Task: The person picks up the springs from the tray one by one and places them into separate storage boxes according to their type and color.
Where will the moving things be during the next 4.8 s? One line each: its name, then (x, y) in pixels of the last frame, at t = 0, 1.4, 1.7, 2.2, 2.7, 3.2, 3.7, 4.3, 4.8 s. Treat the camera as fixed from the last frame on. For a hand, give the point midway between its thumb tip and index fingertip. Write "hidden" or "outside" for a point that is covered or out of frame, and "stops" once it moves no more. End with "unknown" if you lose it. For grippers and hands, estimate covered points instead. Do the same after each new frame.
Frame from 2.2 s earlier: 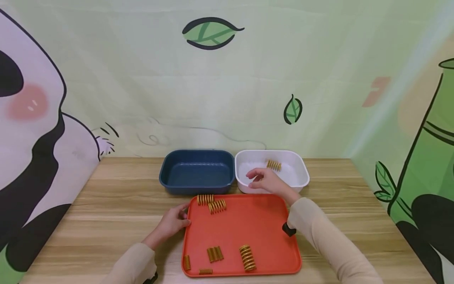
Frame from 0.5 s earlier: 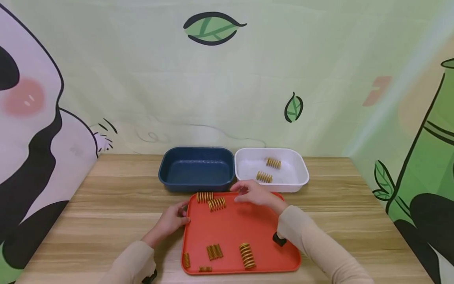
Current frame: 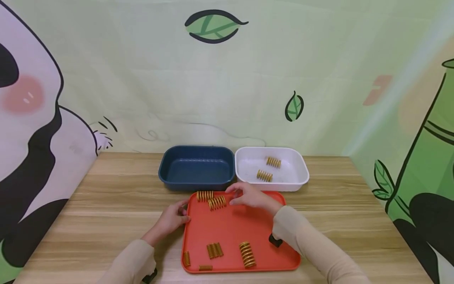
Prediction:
large gold coil spring: (217, 203) (217, 203) (217, 203) (219, 205) (222, 205) (225, 201) (229, 195) (235, 184) (238, 177)
right hand: (225, 193) (217, 197) (217, 198) (219, 199) (222, 198) (224, 196) (228, 190) (233, 180) (237, 174)

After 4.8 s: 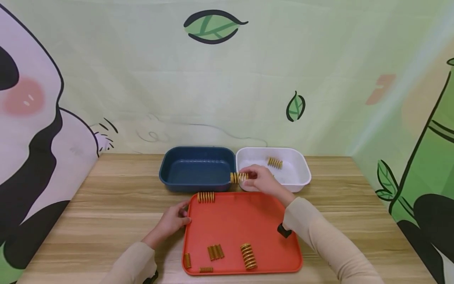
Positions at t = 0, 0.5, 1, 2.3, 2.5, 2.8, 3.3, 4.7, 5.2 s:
large gold coil spring: (239, 177) (243, 173) (247, 170) (252, 171) (252, 171) (252, 173) (254, 170) (255, 168) (252, 170)
right hand: (238, 175) (240, 171) (244, 168) (249, 169) stops

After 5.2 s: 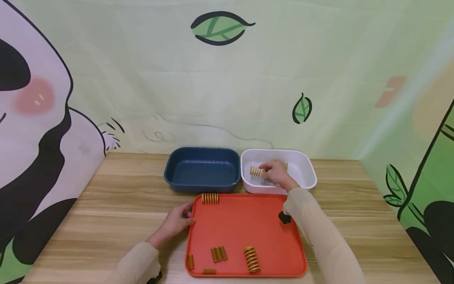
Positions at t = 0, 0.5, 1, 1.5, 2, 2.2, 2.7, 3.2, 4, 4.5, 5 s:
large gold coil spring: (257, 172) (257, 175) (259, 176) (260, 176) (260, 178) (261, 184) stops
right hand: (255, 169) (255, 171) (257, 172) (258, 172) (258, 171) (258, 169) (259, 164) (258, 161) (252, 165) (246, 170) (242, 175)

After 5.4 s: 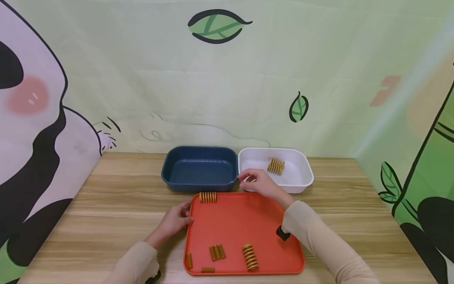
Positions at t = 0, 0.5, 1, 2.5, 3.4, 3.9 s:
large gold coil spring: (208, 196) (208, 196) (208, 196) (208, 196) (207, 205) (207, 206)
right hand: (236, 179) (231, 184) (226, 189) (214, 195) (213, 198) (210, 200)

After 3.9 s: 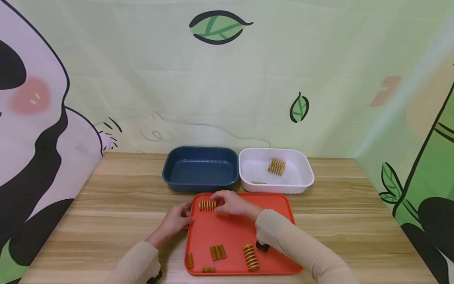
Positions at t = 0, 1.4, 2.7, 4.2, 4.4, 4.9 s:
large gold coil spring: (208, 206) (210, 205) (214, 199) (228, 179) (231, 177) (238, 173)
right hand: (211, 200) (211, 199) (215, 193) (228, 176) (231, 174) (237, 171)

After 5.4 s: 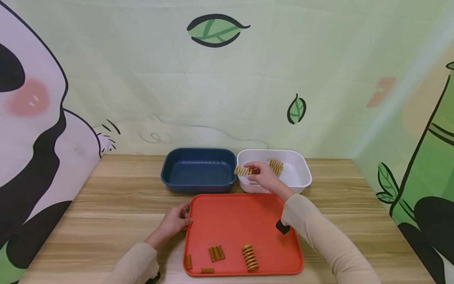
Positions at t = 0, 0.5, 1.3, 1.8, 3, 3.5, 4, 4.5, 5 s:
large gold coil spring: (243, 171) (247, 170) (250, 169) (251, 170) (256, 175) (257, 176) (258, 180) (259, 173) (259, 173)
right hand: (242, 170) (246, 168) (249, 168) (250, 168) (254, 171) (255, 172) (255, 174) (257, 169) (259, 168)

